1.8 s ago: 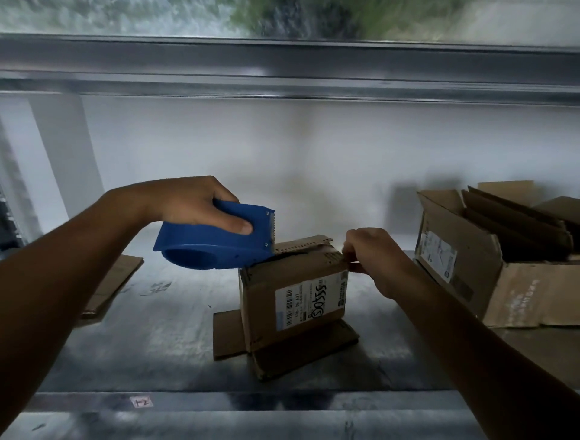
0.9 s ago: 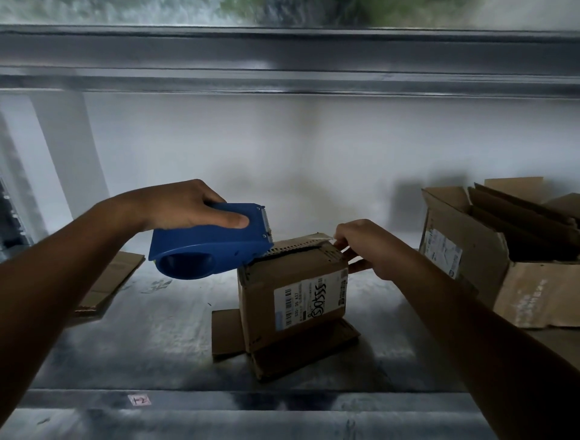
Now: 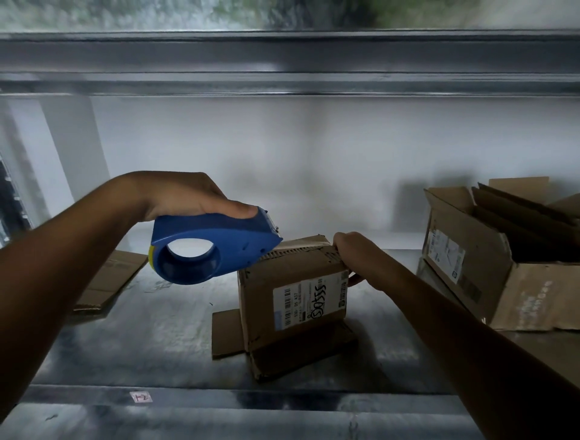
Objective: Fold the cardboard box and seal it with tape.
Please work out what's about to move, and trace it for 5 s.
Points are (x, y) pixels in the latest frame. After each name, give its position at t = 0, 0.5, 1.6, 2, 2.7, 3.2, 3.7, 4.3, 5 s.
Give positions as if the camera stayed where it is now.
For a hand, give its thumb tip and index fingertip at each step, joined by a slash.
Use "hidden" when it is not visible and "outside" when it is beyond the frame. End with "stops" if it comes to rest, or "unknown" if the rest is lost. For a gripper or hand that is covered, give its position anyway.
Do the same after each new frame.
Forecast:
blue tape dispenser: (215, 244) (210, 248) (173, 265) (171, 275) (172, 284) (168, 282) (163, 282) (177, 248) (172, 257)
small cardboard box with numbered label: (291, 298) (291, 298) (278, 304) (278, 306) (274, 308) (274, 306) (273, 306) (270, 303) (270, 301)
left hand: (258, 208)/(233, 232) (253, 214)/(230, 236) (217, 221)/(182, 252) (212, 230)/(183, 262) (207, 239)/(192, 268) (200, 235)/(185, 266) (194, 236)/(180, 267) (203, 204)/(202, 225) (199, 212)/(196, 233)
right hand: (339, 244)/(334, 256) (337, 223)/(327, 205) (276, 258)/(265, 241) (276, 257)/(261, 239) (236, 271)/(227, 248) (233, 299)/(223, 256) (231, 296)/(223, 258) (245, 250)/(233, 247) (301, 241)/(292, 235)

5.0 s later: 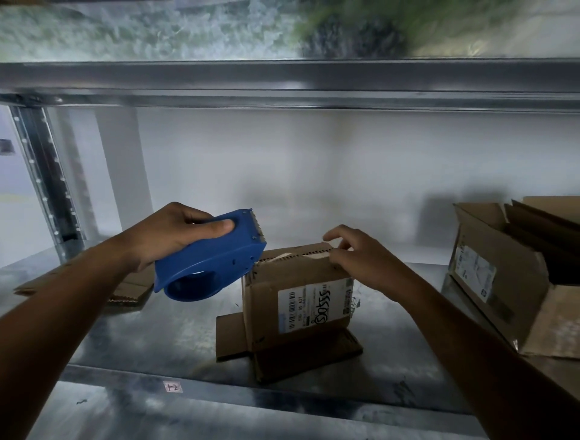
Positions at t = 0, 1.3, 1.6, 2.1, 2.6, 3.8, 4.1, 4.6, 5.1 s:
blue tape dispenser: (211, 257) (204, 269) (206, 266) (208, 272) (204, 271) (197, 275) stops
left hand: (238, 217)/(232, 235) (231, 232)/(225, 249) (226, 226)/(224, 245) (232, 233)/(226, 253) (228, 230)/(225, 250) (217, 235)/(218, 254) (219, 234)/(221, 253) (225, 234)/(223, 252) (223, 236)/(220, 256)
right hand: (328, 249)/(320, 242) (297, 249)/(299, 255) (301, 240)/(305, 249) (299, 247)/(288, 241) (318, 240)/(310, 239) (317, 243)/(318, 235) (328, 232)/(328, 237) (321, 246)/(315, 247) (317, 257)/(316, 258)

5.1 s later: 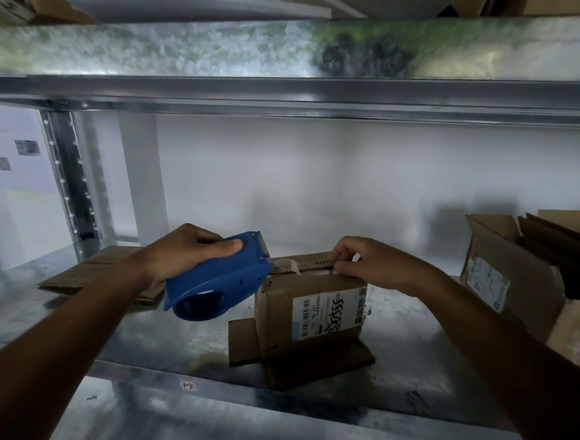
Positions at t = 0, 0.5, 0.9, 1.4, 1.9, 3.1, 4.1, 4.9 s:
blue tape dispenser: (219, 277) (220, 275) (217, 274) (223, 273) (224, 276) (198, 284) (204, 265) (194, 247)
small cardboard box with numbered label: (310, 315) (307, 315) (303, 314) (311, 314) (318, 315) (323, 314) stops
left hand: (242, 240)/(237, 260) (240, 238)/(238, 257) (238, 238)/(237, 255) (244, 236)/(242, 254) (244, 239)/(243, 256) (225, 252)/(218, 269) (227, 222)/(221, 249) (226, 203)/(210, 234)
right hand: (331, 263)/(330, 265) (290, 273)/(286, 262) (302, 260)/(298, 262) (308, 254)/(306, 256) (313, 257)/(325, 266) (366, 237)/(354, 243) (352, 236)/(355, 239) (355, 230)/(359, 238)

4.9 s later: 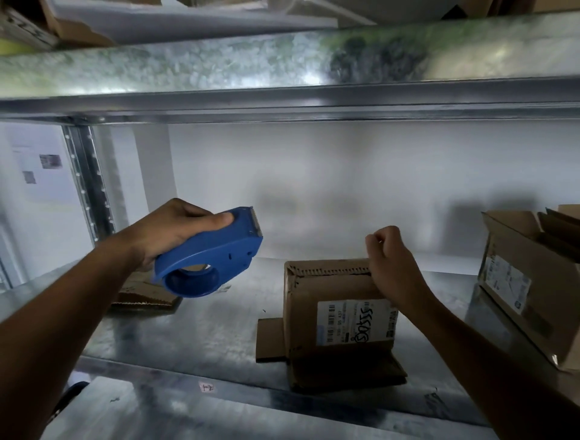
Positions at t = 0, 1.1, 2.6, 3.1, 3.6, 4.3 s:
blue tape dispenser: (210, 253) (218, 287) (215, 299) (214, 298) (212, 286) (208, 282)
small cardboard box with numbered label: (339, 318) (339, 318) (300, 325) (294, 321) (299, 320) (303, 316)
left hand: (240, 210)/(225, 240) (248, 245)/(238, 271) (241, 257)/(233, 282) (238, 257)/(232, 283) (229, 248)/(227, 271) (230, 242)/(224, 269)
right hand: (368, 232)/(371, 240) (379, 262)/(371, 268) (269, 310)/(270, 264) (270, 304)/(268, 266) (278, 277)/(274, 281) (254, 273)/(254, 276)

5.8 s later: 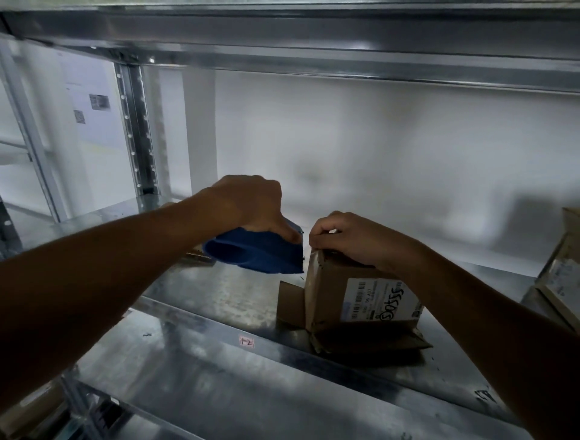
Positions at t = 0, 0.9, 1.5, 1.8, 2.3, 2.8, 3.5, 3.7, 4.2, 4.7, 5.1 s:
blue tape dispenser: (256, 249) (244, 251) (248, 239) (264, 235) (284, 234) (291, 232) (303, 237) (310, 238) (339, 237) (343, 238) (291, 225)
small cardboard box with numbered label: (361, 299) (361, 297) (361, 296) (348, 291) (364, 294) (380, 289) (389, 288) (394, 289) (405, 294) stops
left hand: (309, 236)/(263, 224) (265, 220)/(244, 226) (267, 208)/(254, 218) (285, 205)/(272, 216) (310, 202)/(297, 211) (315, 201)/(307, 210) (325, 210)/(323, 209) (337, 213)/(334, 217) (353, 226)/(367, 196) (357, 231)/(372, 201) (318, 214)/(322, 209)
right hand: (313, 237)/(310, 245) (316, 234)/(311, 233) (324, 251)/(324, 225) (343, 241)/(366, 217) (369, 245)/(377, 236) (404, 246)/(393, 219) (397, 284)/(389, 241) (401, 280)/(400, 230) (405, 233)/(395, 208) (408, 231)/(403, 243) (461, 256)/(456, 270)

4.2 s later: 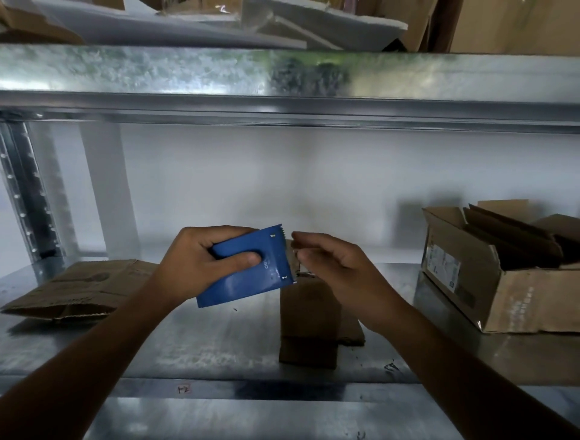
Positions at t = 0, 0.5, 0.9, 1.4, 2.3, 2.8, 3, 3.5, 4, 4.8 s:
blue tape dispenser: (246, 267) (251, 266) (204, 264) (206, 276) (213, 278) (211, 284) (213, 285) (214, 283) (238, 278) (234, 275)
left hand: (256, 255)/(264, 228) (260, 258)/(270, 231) (223, 251)/(232, 244) (231, 250)/(231, 260) (237, 254)/(237, 264) (237, 261)/(232, 270) (236, 261)/(236, 269) (243, 262)/(235, 270) (273, 262)/(243, 256) (254, 251)/(239, 252)
right hand: (302, 251)/(293, 233) (305, 250)/(302, 260) (349, 261)/(348, 272) (344, 269)/(342, 280) (344, 274)/(357, 263) (340, 275)/(330, 269) (333, 264)/(326, 241) (290, 273)/(284, 256) (293, 280)/(283, 257) (293, 278)/(296, 278)

